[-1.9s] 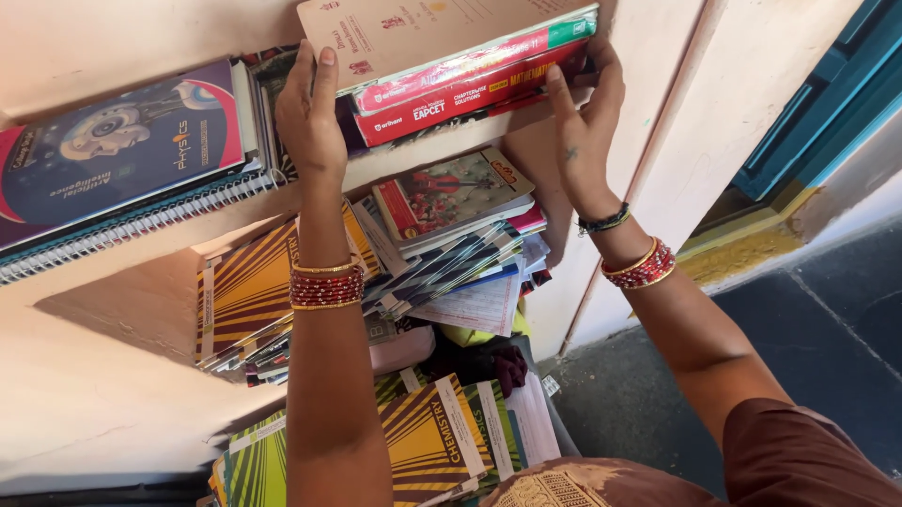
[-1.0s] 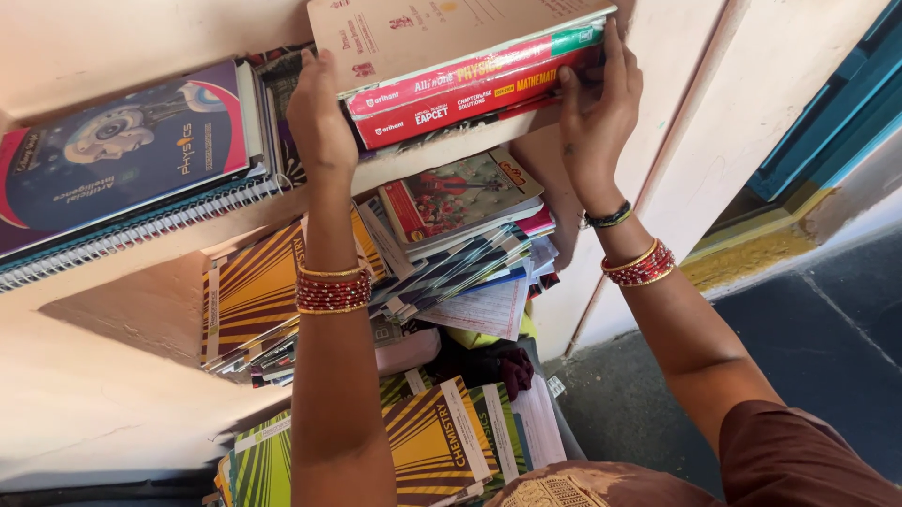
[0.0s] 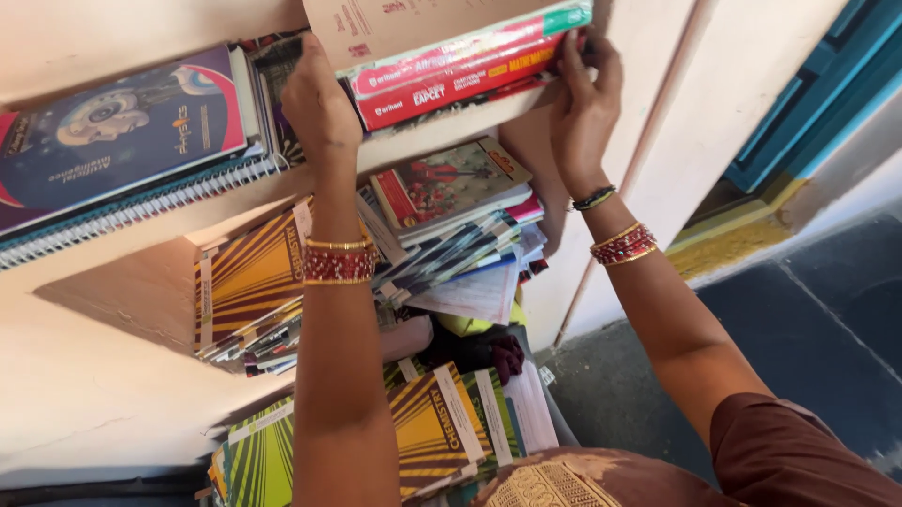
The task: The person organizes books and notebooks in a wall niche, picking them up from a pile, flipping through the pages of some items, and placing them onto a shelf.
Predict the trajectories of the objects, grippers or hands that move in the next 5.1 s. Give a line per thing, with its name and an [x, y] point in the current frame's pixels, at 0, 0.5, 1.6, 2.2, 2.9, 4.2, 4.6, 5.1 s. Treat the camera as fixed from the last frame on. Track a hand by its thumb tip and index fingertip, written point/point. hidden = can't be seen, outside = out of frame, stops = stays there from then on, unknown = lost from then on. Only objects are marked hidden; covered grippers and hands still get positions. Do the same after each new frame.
yellow and brown chemistry booklet: [420, 430] [420, 430] [412, 416] [431, 436] [438, 433] [457, 418] [447, 415] [441, 405]
left hand: [308, 42]/[331, 51] [429, 313]/[408, 286] [426, 466]/[395, 442] [430, 453]/[411, 440] [446, 422]/[443, 399] [425, 402]/[435, 407] [413, 399]/[426, 398] [402, 398]/[416, 395]
right hand: [572, 79]/[565, 31] [487, 274]/[486, 254] [486, 407]/[498, 389] [482, 467]/[478, 444] [503, 402]/[484, 372] [583, 410]/[529, 383] [558, 425]/[527, 397] [529, 437]/[522, 399]

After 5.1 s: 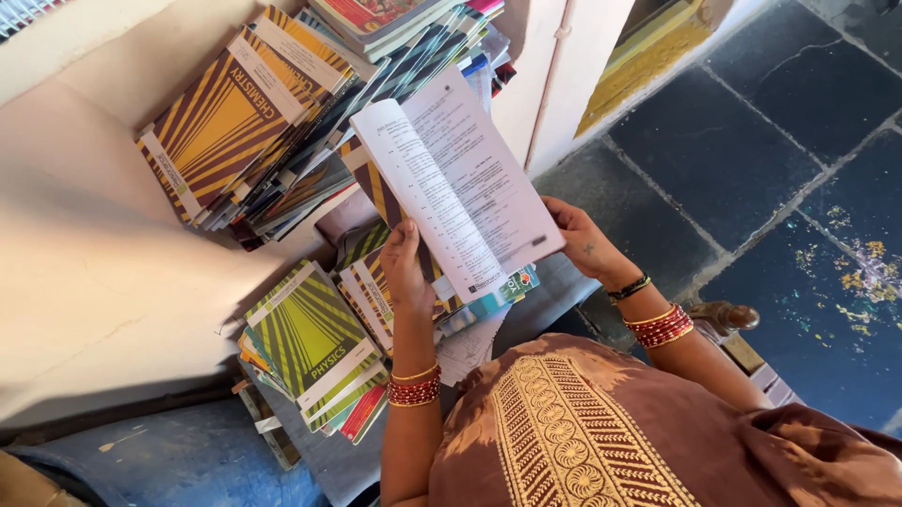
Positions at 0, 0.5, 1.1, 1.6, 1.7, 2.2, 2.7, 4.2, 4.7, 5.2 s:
yellow and brown chemistry booklet: [451, 190] [447, 191] [445, 195] [440, 198] [438, 197] [416, 209] [409, 215] outside outside outside
left hand: [409, 221]/[421, 219] [403, 227]/[417, 226] [399, 231]/[413, 228] [395, 237]/[407, 231] [393, 240]/[405, 235] [377, 254]/[385, 248] [358, 259]/[346, 242] unknown
right hand: [536, 228]/[522, 201] [534, 231]/[519, 205] [533, 229]/[516, 208] [529, 229]/[512, 209] [527, 230]/[509, 209] [508, 235]/[489, 220] [507, 227]/[489, 216] outside outside outside

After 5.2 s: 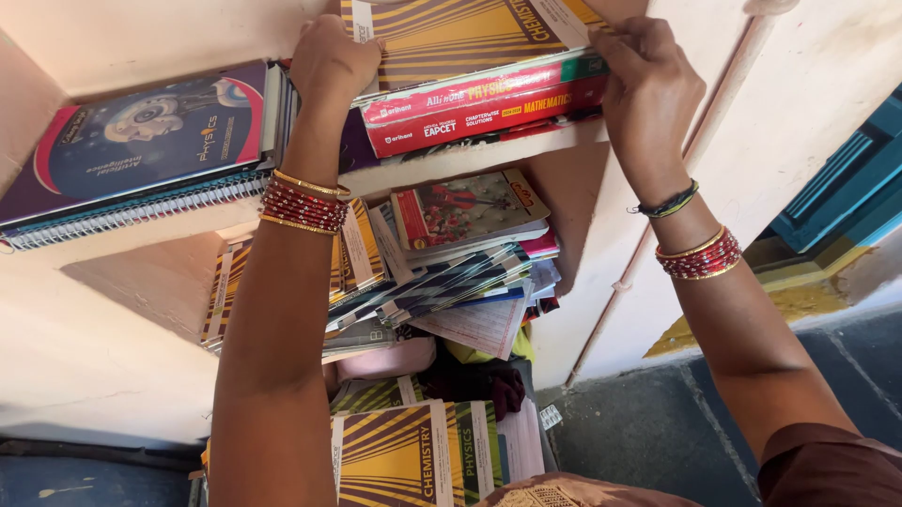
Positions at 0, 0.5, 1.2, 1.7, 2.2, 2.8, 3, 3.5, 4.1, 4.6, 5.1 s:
bunch of yellow and brown chemistry booklets: [392, 456] [392, 456] [392, 456] [392, 456] [392, 456] [393, 428] [393, 427] [388, 430] [403, 447] [386, 434] [343, 460]
left hand: [381, 42]/[345, 35] [369, 38]/[351, 36] [364, 51]/[353, 49] [335, 134]/[321, 119] [368, 383]/[362, 381] [381, 468]/[351, 450] [389, 482]/[356, 460] [389, 476]/[358, 460] [369, 474]/[362, 464] [337, 464]/[334, 440] [347, 438]/[354, 414]
right hand: [628, 59]/[601, 42] [628, 52]/[603, 39] [630, 47]/[604, 38] [599, 150]/[593, 134] [460, 363]/[454, 356] [449, 438]/[457, 418] [457, 435]/[468, 418] [469, 426]/[479, 411] [477, 424]/[483, 423] [460, 398]/[455, 383] [451, 458]/[440, 420]

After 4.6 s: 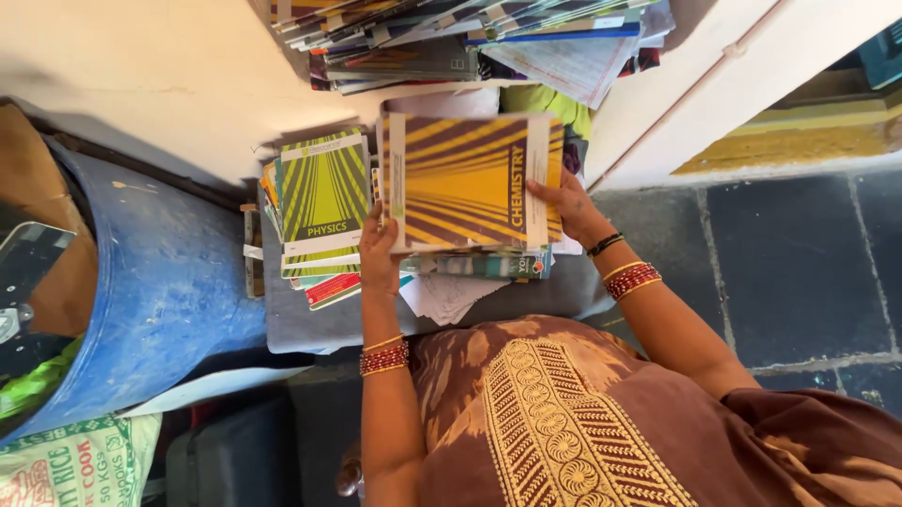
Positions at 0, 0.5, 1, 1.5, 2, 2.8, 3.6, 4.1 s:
bunch of yellow and brown chemistry booklets: [469, 183] [472, 153] [466, 190] [433, 192] [433, 200] [478, 199] [525, 211] [555, 210]
left hand: [389, 222]/[384, 202] [422, 182]/[427, 164] [428, 198]/[431, 185] [414, 196]/[414, 182] [405, 182]/[412, 179] [443, 182]/[426, 155] [511, 186]/[513, 191] [467, 194]/[474, 192]
right hand: [530, 183]/[524, 168] [540, 217]/[530, 182] [519, 186]/[513, 164] [476, 197]/[476, 189] [483, 184]/[481, 177] [550, 190]/[536, 162] [527, 217]/[552, 155] [640, 187]/[584, 172]

